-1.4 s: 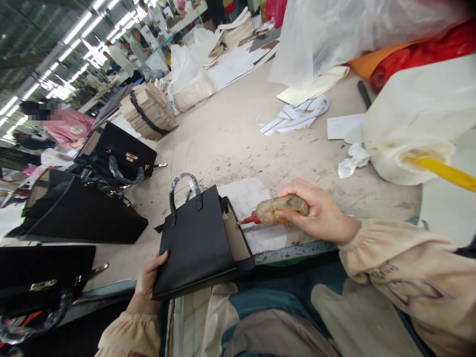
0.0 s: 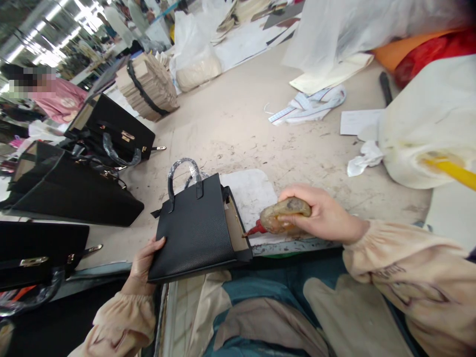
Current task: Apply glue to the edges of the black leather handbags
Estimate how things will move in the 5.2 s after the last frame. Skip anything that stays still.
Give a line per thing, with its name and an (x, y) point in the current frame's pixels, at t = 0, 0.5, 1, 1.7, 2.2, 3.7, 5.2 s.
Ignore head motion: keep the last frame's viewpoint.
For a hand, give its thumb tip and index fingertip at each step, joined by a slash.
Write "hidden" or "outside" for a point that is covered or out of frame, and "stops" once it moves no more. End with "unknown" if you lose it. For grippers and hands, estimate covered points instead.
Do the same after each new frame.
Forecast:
black leather handbag: (193, 229) (194, 229) (194, 229) (194, 229) (194, 229) (185, 212) (188, 213)
glue squeeze bottle with red nozzle: (282, 216) (282, 207) (284, 216) (283, 224) (282, 224) (286, 196) (284, 196)
right hand: (280, 216)/(282, 208) (280, 208)/(282, 197) (283, 218)/(284, 206) (282, 224)/(285, 215) (281, 225)/(284, 216) (288, 198)/(291, 193) (283, 197)/(287, 186)

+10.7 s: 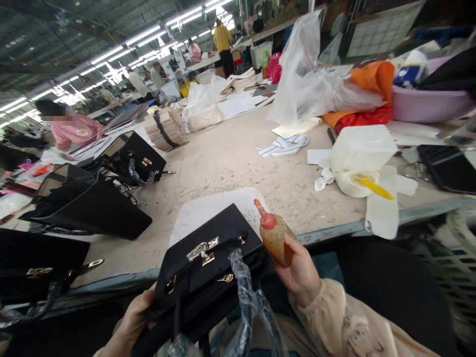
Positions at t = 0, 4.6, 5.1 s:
glue squeeze bottle with red nozzle: (275, 238) (291, 232) (291, 245)
right hand: (280, 231)/(272, 227) (290, 229)/(296, 220) (289, 242)/(293, 232)

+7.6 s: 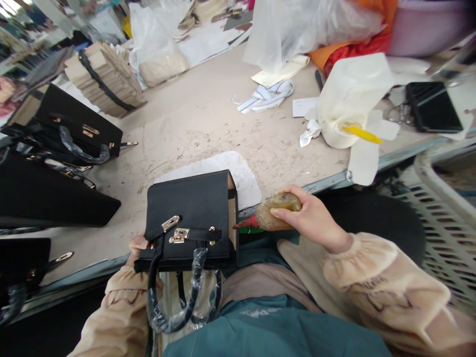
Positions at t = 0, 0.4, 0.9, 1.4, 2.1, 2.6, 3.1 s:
black leather handbag: (190, 219) (190, 219) (184, 212) (177, 203) (164, 206) (83, 172) (114, 214)
glue squeeze bottle with red nozzle: (276, 213) (278, 228) (308, 148) (286, 135) (291, 148) (292, 143) (292, 143)
right hand: (274, 212)/(277, 200) (278, 225)/(278, 213) (320, 143)/(305, 145) (285, 144)/(291, 145) (290, 154)/(300, 139) (288, 177)/(289, 168) (240, 210)/(239, 176)

